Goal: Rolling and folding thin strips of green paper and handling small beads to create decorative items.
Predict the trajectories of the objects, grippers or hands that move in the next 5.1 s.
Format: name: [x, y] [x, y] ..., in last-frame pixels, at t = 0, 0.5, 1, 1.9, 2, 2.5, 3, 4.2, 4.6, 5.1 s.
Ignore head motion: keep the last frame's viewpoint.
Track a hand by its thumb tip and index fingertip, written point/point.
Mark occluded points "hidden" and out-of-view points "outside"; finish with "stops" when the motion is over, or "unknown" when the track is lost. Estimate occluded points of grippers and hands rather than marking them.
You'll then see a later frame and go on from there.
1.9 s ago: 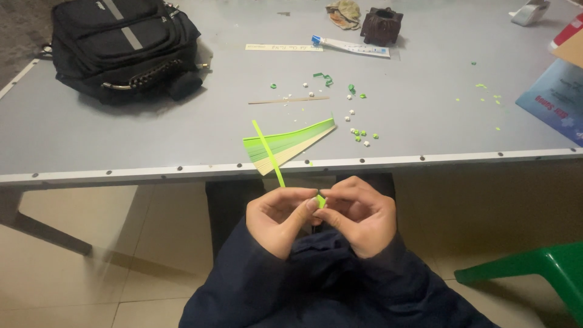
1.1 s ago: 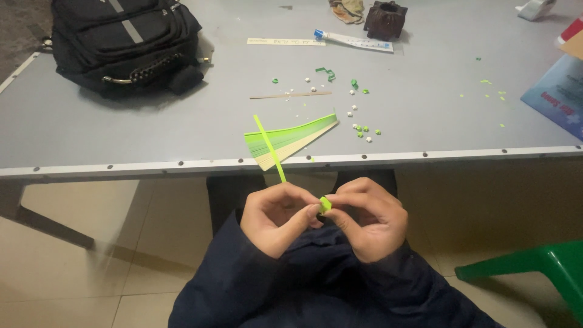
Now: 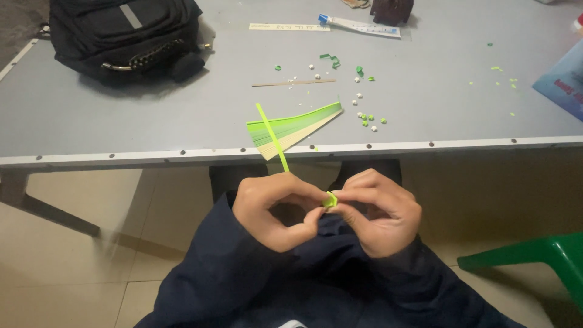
small lime green paper star: [330, 200] [333, 199] [335, 196] [331, 206] [332, 205] [328, 203] [348, 215] [340, 224] [347, 228] [345, 228]
left hand: [325, 210]/[329, 197] [328, 209]/[331, 197] [328, 206]/[335, 203] [328, 216]/[327, 200] [330, 214]/[325, 199] [331, 209]/[322, 199] [332, 213]/[338, 215] [322, 215]/[328, 225] [332, 224]/[332, 227] [334, 226]/[338, 226]
right hand: [326, 202]/[334, 196] [328, 202]/[336, 193] [333, 200]/[340, 192] [328, 209]/[336, 204] [329, 206]/[336, 204] [327, 211]/[329, 204] [344, 225]/[348, 210] [334, 235]/[340, 222] [339, 246]/[346, 225] [334, 244]/[343, 225]

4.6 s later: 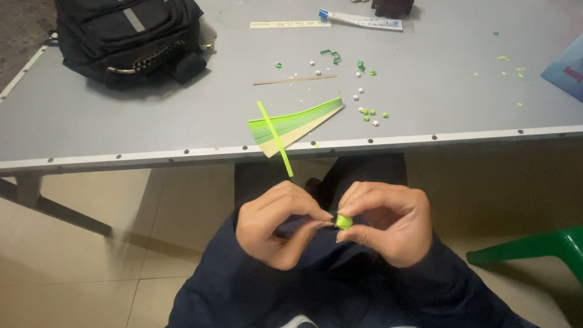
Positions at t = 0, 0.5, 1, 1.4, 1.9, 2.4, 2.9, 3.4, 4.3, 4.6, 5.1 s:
small lime green paper star: [343, 221] [342, 221] [335, 222] [333, 230] [332, 225] [333, 225] [328, 224] [331, 229] [333, 226] [327, 220] [334, 222]
left hand: [328, 217]/[328, 220] [331, 220]/[334, 219] [323, 218]/[324, 223] [321, 223]/[323, 226] [323, 226]/[323, 224] [322, 224]/[324, 223] [321, 227]/[320, 227] [318, 230]/[320, 228] [325, 225]/[323, 224] [316, 221]/[315, 219] [327, 226]/[326, 222]
right hand: [336, 239]/[342, 218] [331, 238]/[340, 218] [322, 239]/[333, 221] [335, 242]/[329, 223] [336, 236]/[335, 221] [333, 236]/[335, 222] [326, 239]/[331, 225] [332, 239]/[323, 222] [329, 242]/[332, 228] [321, 235]/[329, 219] [325, 242]/[340, 221]

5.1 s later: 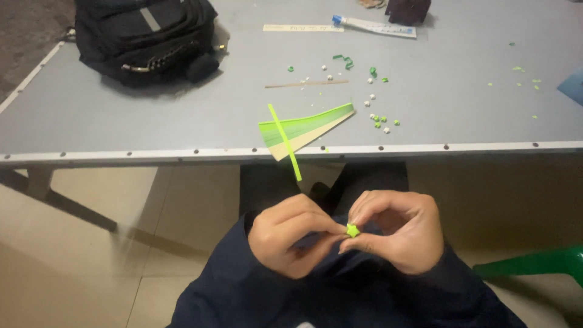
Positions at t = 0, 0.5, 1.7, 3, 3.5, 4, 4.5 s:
small lime green paper star: [352, 231] [376, 141] [393, 121] stops
lime green paper strip: [286, 142] [286, 140] [340, 151] [300, 173] [315, 170] [312, 164] [330, 162]
left hand: [345, 235]/[344, 230] [296, 135]/[289, 135] [355, 142]/[353, 134] [342, 168]/[349, 168] [316, 173]/[322, 169] [318, 172]/[326, 167] [325, 180]/[326, 174]
right hand: [340, 250]/[356, 230] [370, 146]/[381, 135] [360, 134]/[355, 135] [354, 180]/[353, 174] [336, 177]/[334, 180] [345, 174]/[345, 175] [330, 186]/[331, 182]

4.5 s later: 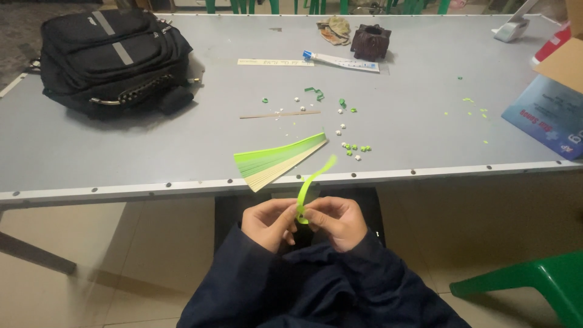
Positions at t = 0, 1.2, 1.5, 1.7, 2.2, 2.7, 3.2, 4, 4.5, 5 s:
lime green paper strip: [303, 190] [326, 193] [322, 193] [322, 193] [320, 194] [325, 189] [326, 190] [319, 191] [315, 189] [317, 181]
left hand: [300, 208]/[300, 201] [302, 217]/[299, 204] [298, 208]/[297, 201] [296, 206]/[296, 199] [298, 205]/[296, 199] [290, 200]/[291, 197] [298, 208]/[296, 207] [300, 217]/[294, 216] [301, 213]/[295, 215] [302, 217]/[300, 213]

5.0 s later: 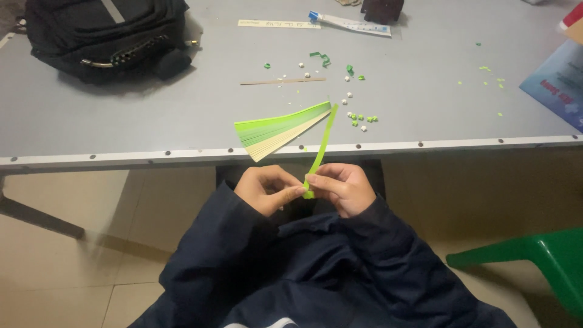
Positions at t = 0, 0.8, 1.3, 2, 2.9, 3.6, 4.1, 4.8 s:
lime green paper strip: [321, 155] [318, 159] [301, 173] [293, 172] [297, 170] [298, 177] [309, 183] [314, 170]
left hand: [305, 192]/[302, 188] [308, 195]/[303, 198] [300, 187]/[298, 188] [305, 194]/[302, 190] [301, 183]/[300, 180] [310, 197]/[305, 190] [309, 195]/[308, 194] [313, 200]/[310, 200]
right hand: [307, 179]/[307, 178] [310, 173]/[313, 172] [309, 184]/[305, 179] [312, 190]/[317, 179] [311, 193]/[309, 184] [312, 192]/[313, 183] [321, 178]/[310, 182] [310, 190]/[310, 193]

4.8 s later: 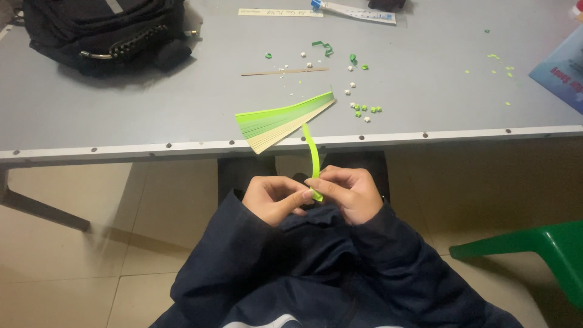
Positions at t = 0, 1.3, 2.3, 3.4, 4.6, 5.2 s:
lime green paper strip: [315, 162] [297, 166] [307, 173] [306, 170] [302, 167] [290, 166]
left hand: [315, 193]/[312, 192] [304, 180]/[301, 179] [316, 193]/[314, 190] [312, 184]/[309, 180] [305, 178]/[303, 175] [304, 182]/[300, 178]

